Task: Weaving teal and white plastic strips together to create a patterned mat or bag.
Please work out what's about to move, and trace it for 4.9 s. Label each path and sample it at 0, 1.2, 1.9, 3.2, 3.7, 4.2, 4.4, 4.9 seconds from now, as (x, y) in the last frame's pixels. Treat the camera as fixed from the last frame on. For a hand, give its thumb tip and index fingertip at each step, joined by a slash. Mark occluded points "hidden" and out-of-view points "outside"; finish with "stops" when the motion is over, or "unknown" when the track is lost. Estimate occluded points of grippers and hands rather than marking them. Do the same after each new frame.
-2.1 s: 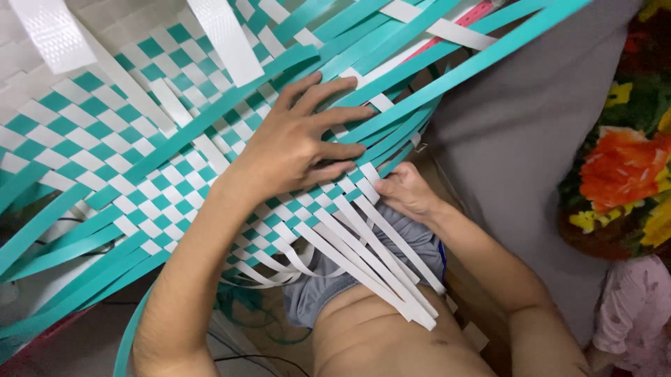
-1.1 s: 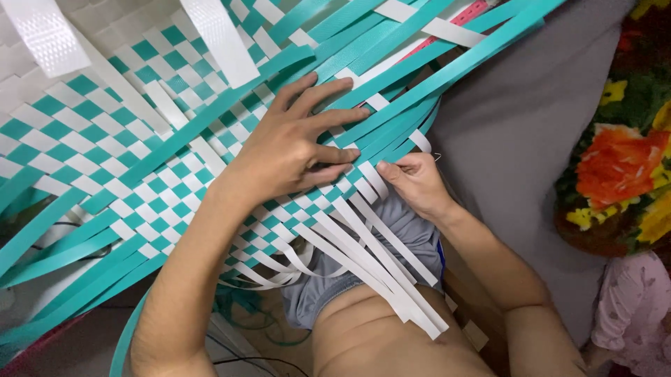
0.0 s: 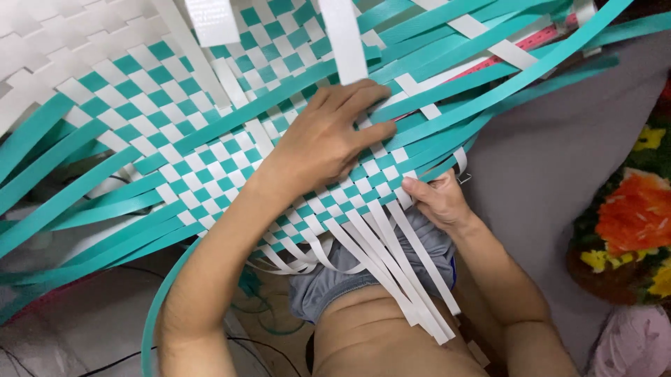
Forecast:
teal and white woven plastic mat: (250, 113) (250, 115) (262, 107) (261, 112) (253, 116) stops
left hand: (374, 129)/(388, 126) (377, 202)/(384, 176) (320, 250)/(296, 204) (342, 180)/(357, 134) (358, 179)/(371, 139) (359, 178)/(383, 150) (360, 179)/(383, 153) (364, 182)/(385, 158)
right hand: (403, 181)/(404, 170) (401, 173)/(396, 143) (424, 184)/(425, 156) (401, 175)/(399, 187) (401, 202)/(417, 228) (392, 210)/(417, 232) (391, 211)/(421, 230) (396, 199)/(438, 223)

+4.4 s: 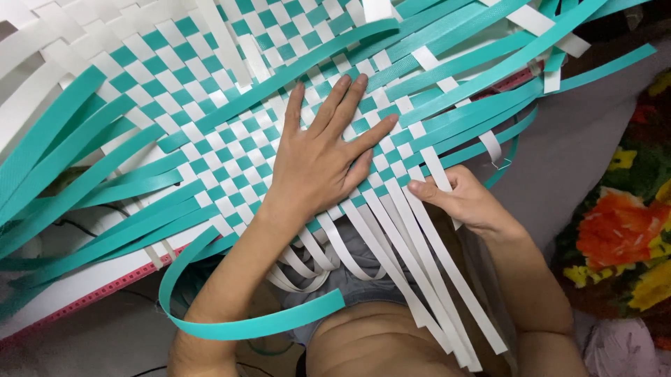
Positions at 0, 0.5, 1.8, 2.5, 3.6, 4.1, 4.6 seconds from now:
left hand: (377, 147)/(401, 113) (381, 150)/(403, 119) (381, 129)/(407, 95) (391, 129)/(414, 94) (397, 138)/(406, 103) (396, 134)/(399, 109) (395, 135)/(400, 107)
right hand: (409, 184)/(441, 202) (412, 172)/(458, 194) (426, 165)/(424, 176) (453, 205)/(454, 189) (351, 31)/(325, 12) (384, 44)/(345, 11) (382, 48)/(344, 18)

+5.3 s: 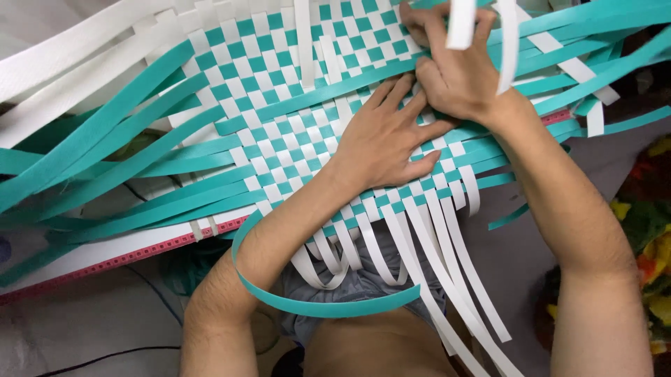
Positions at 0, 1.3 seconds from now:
left hand: (443, 152)/(453, 123) (446, 152)/(458, 102)
right hand: (431, 58)/(404, 17) (490, 99)/(483, 73)

